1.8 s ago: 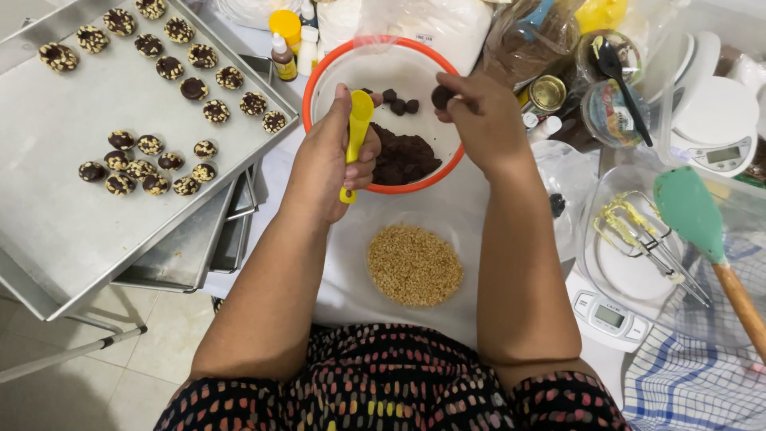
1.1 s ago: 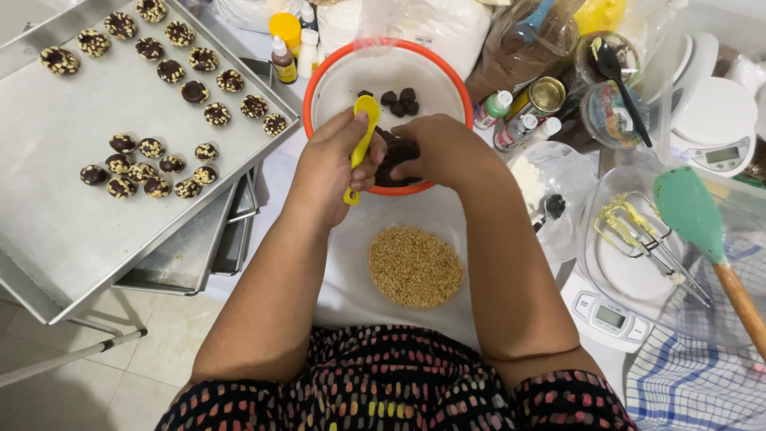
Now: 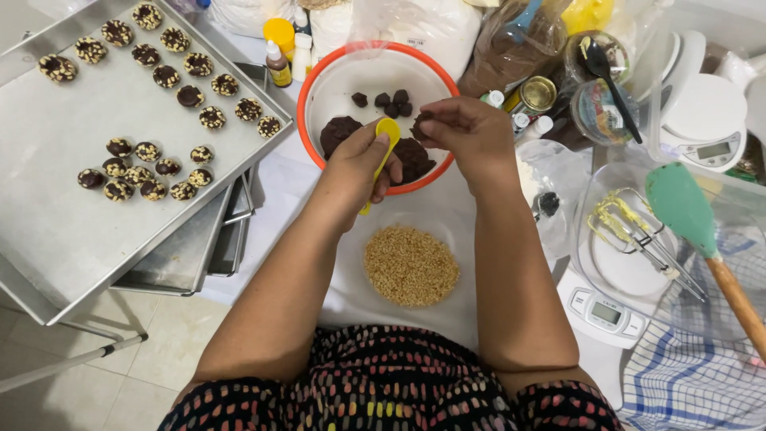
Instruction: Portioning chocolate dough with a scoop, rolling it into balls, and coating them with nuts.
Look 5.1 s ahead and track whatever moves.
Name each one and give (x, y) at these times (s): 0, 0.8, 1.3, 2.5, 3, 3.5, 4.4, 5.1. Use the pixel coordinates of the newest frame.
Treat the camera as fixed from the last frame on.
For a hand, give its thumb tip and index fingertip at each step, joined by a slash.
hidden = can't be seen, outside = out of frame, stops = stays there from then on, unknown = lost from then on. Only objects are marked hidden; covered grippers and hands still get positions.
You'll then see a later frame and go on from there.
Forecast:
yellow measuring scoop: (383, 151) (403, 172) (399, 165) (376, 152) (370, 151) (374, 150) (374, 157) (384, 173)
chocolate dough ball: (424, 127) (424, 145) hidden (385, 122) (383, 115) (386, 119) (386, 126) (404, 140)
left hand: (384, 138)/(391, 125) (411, 131)/(432, 146) (406, 130)/(429, 140) (376, 117)/(402, 118) (367, 107)/(394, 119) (374, 108)/(394, 118) (381, 116)/(399, 128) (397, 131)/(410, 158)
right hand: (422, 126)/(426, 110) (418, 144)/(413, 131) (418, 135)/(417, 129) (441, 119)/(438, 106) (420, 136)/(373, 111) (419, 128)/(382, 110) (432, 121)/(430, 88) (393, 156)/(403, 123)

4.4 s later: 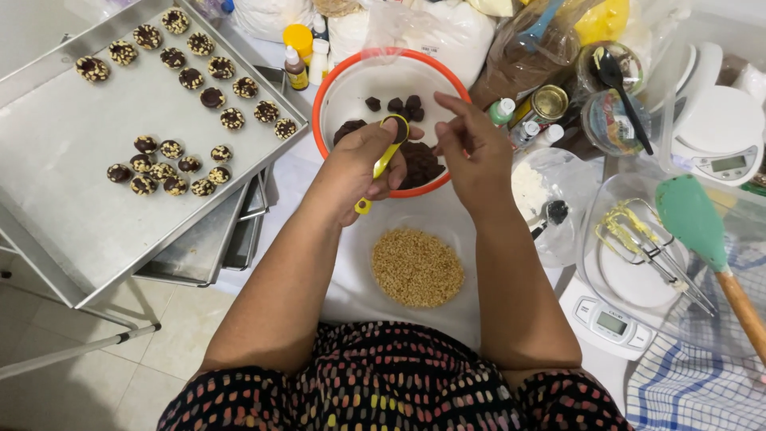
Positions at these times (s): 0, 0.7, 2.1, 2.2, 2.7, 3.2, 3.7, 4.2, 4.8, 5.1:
yellow measuring scoop: (384, 159) (394, 174) (398, 174) (400, 172) (400, 166) (359, 136) (358, 137) (367, 141) (371, 144) (373, 147)
chocolate dough ball: (397, 129) (414, 144) (419, 149) (420, 147) (411, 131) (449, 115) (398, 94) stops
left hand: (393, 120)/(410, 132) (408, 134)/(420, 161) (405, 128)/(420, 170) (405, 128)/(420, 167) (405, 138)/(417, 132) (355, 112)/(371, 114) (354, 113)/(371, 111) (363, 118)/(375, 104) (365, 123)/(378, 113) (368, 125)/(382, 116)
right hand: (442, 126)/(441, 94) (403, 159)/(414, 128) (406, 157)/(415, 129) (408, 153)/(415, 127) (411, 134)/(411, 117) (453, 120)/(446, 100) (450, 91)/(432, 86) (419, 140)/(396, 132) (415, 149)/(417, 139) (414, 153)/(416, 146)

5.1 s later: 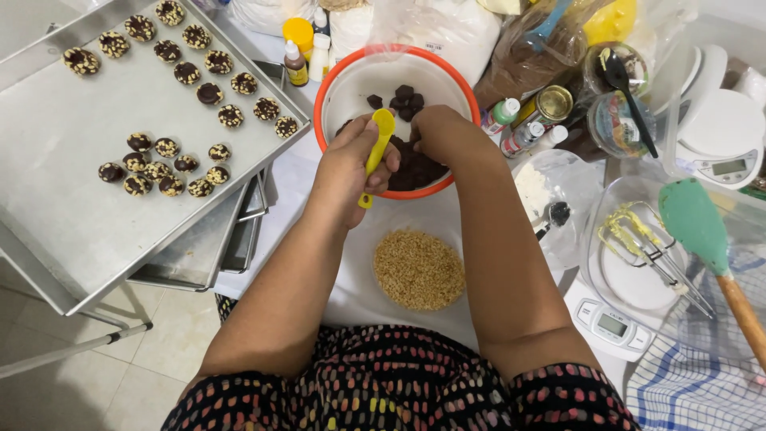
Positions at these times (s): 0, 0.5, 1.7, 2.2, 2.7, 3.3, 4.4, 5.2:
yellow measuring scoop: (378, 148) (377, 149) (405, 173) (400, 164) (405, 169) (395, 158) (394, 160) (404, 175)
chocolate dough ball: hidden (431, 115) (426, 139) (413, 136) (416, 144) (402, 131) (404, 137) (422, 148)
left hand: (374, 126)/(388, 116) (372, 128)/(388, 116) (414, 135)/(433, 135) (404, 128)/(425, 132) (407, 136)/(425, 130) (398, 127)/(419, 131) (381, 110)/(421, 141) (402, 121)/(424, 166)
right hand: (418, 154)/(419, 147) (440, 116)/(435, 119) (428, 147)/(422, 127) (449, 128)/(437, 116) (431, 138)/(418, 134) (434, 138)/(405, 120) (443, 135)/(400, 121) (411, 160)/(424, 114)

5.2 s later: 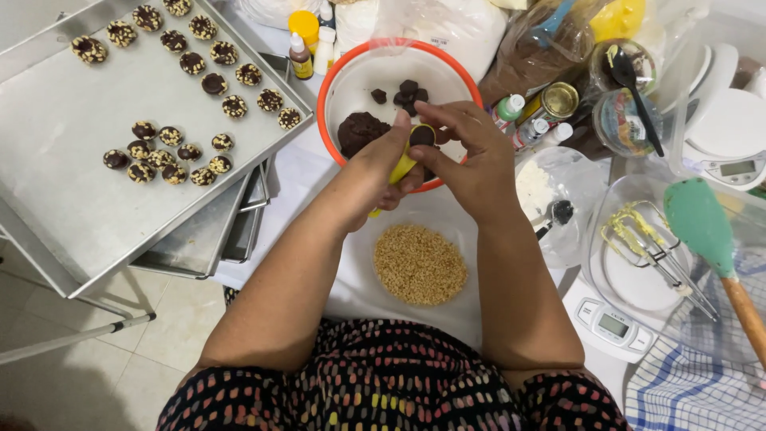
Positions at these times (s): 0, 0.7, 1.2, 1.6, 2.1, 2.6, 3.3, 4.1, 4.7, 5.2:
yellow measuring scoop: (403, 165) (404, 150) (363, 134) (357, 135) (370, 137) (371, 139) (371, 134) (390, 149) (400, 156) (403, 161)
chocolate dough ball: (421, 138) (439, 118) (436, 118) (422, 109) stops
chocolate dough ball: hidden hidden hidden hidden hidden hidden hidden (437, 124) (415, 129) (416, 136)
left hand: (402, 111)/(424, 157) (398, 106)/(429, 137) (349, 92)/(388, 101) (343, 91)/(381, 100) (361, 93)/(392, 105) (364, 97)/(394, 108) (368, 99)/(387, 113) (390, 126)/(403, 127) (403, 125)/(422, 140) (406, 122)/(426, 136)
right hand: (410, 150)/(424, 104) (436, 115)/(445, 92) (447, 116)/(432, 102) (462, 82)/(439, 77) (407, 166)/(400, 146) (410, 147)/(410, 140) (406, 152)/(398, 135) (431, 136)/(435, 103) (424, 135)/(415, 122) (414, 135)/(416, 123)

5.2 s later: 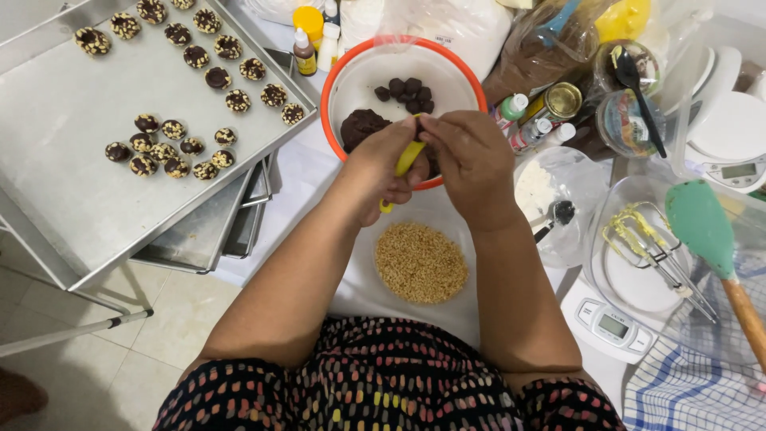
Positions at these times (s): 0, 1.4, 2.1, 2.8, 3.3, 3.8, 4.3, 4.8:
yellow measuring scoop: (408, 157) (404, 161) (413, 165) (411, 169) (411, 156) (401, 124) (397, 160) (397, 160)
chocolate dough ball: (421, 132) (421, 133) (429, 145) (431, 147) (424, 126) (469, 108) (454, 124) (414, 128)
left hand: (412, 118)/(431, 133) (399, 109)/(426, 151) (412, 113)/(431, 166) (418, 118)/(426, 163) (412, 116)/(430, 143) (400, 132)/(399, 117) (417, 105)/(417, 88) (350, 62)/(430, 42)
right hand: (420, 130)/(422, 118) (410, 146)/(423, 112) (437, 125)/(430, 125) (415, 161)/(425, 118) (420, 131)/(424, 113) (469, 111)/(473, 93) (447, 128)/(458, 97) (388, 208)/(378, 146)

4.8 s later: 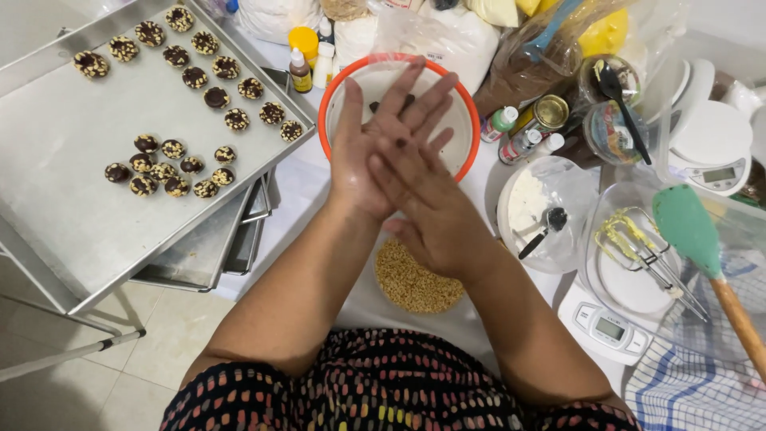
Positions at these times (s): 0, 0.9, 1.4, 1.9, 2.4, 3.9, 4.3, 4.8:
chocolate dough ball: (409, 144) (339, 153) (340, 156) (370, 164) hidden (351, 174) stops
left hand: (346, 84)/(422, 63) (304, 88)/(354, 61) (305, 90)/(356, 63) (346, 97)/(398, 77) (354, 105)/(429, 82) (313, 99)/(371, 66) stops
right hand: (387, 223)/(375, 163) (417, 161)/(416, 94) (424, 141)/(409, 136) (435, 140)/(421, 131) (396, 243)/(384, 193) (435, 130)/(460, 62) (417, 160)/(396, 161) (410, 144)/(408, 138)

